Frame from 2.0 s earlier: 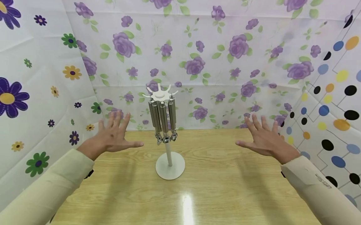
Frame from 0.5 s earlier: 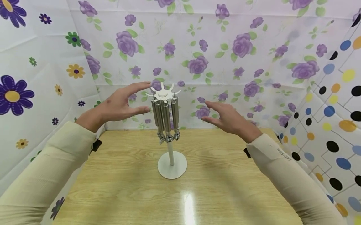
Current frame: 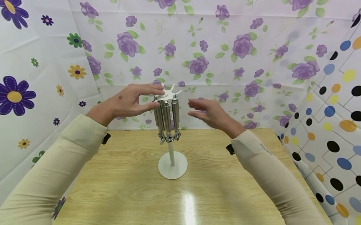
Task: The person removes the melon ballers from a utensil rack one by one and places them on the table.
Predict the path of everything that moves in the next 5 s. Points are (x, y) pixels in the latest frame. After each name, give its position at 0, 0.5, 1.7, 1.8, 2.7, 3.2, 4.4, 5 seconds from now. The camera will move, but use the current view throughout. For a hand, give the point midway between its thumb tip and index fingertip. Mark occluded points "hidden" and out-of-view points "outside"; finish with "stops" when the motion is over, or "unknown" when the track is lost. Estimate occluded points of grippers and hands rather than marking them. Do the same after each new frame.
steel melon baller: hidden (176, 115) (195, 118) (198, 121) (203, 137) (200, 150) (198, 164) (199, 164)
right hand: (187, 107) (174, 107) (194, 114) (196, 117) (201, 134) (198, 144) (197, 156) (196, 157)

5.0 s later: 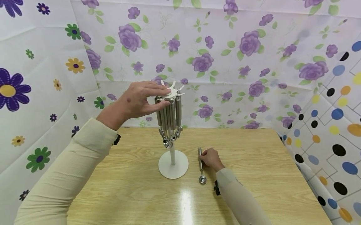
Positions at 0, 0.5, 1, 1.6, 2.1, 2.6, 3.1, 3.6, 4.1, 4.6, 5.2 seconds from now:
steel melon baller: hidden hidden hidden hidden (182, 112) (183, 111) (193, 106) (204, 119) (211, 129) (214, 139) (214, 151)
right hand: (197, 156) (198, 140) (196, 127) (189, 115) (177, 109) (178, 109) (188, 107) (199, 120) (205, 129) (209, 138) (210, 147)

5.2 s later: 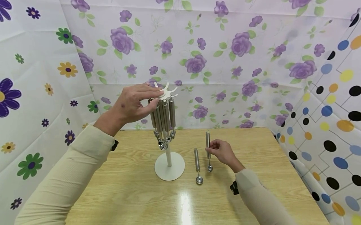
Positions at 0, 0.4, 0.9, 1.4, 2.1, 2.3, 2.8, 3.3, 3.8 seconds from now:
steel melon baller: (209, 151) (209, 158) (209, 163) (207, 165) stops
right hand: (205, 147) (206, 153) (206, 158) (203, 161) (204, 145) (201, 136) (192, 123) (182, 114) (172, 113)

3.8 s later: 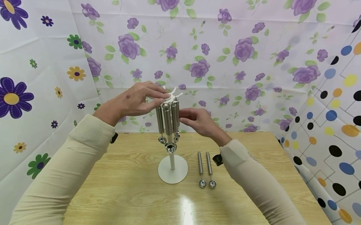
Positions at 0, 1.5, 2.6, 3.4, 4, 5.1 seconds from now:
steel melon baller: (178, 117) (189, 115) (202, 121) (211, 125) (217, 130) (226, 139)
right hand: (176, 116) (186, 118) (199, 123) (208, 127) (213, 131) (222, 140)

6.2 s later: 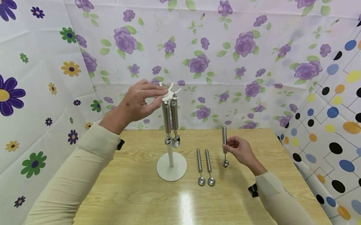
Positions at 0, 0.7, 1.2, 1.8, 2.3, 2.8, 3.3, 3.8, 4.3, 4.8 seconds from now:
steel melon baller: (225, 146) (225, 152) (223, 157) (223, 162) (221, 164) stops
right hand: (221, 144) (221, 150) (220, 154) (219, 159) (218, 161) (217, 162) (216, 162) (215, 162) (217, 153) (214, 141)

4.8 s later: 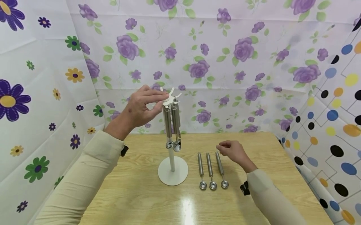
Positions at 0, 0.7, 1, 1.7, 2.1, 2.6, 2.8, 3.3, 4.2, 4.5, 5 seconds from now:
steel melon baller: (178, 119) (178, 119) (178, 119) (178, 119) (178, 119) (178, 119) (177, 120) (177, 118) (185, 116) (191, 119) (199, 124)
right hand: (215, 144) (208, 129) (205, 125) (195, 116) (186, 115) (178, 116) (175, 117) (174, 118) (183, 117) (188, 120) (196, 124)

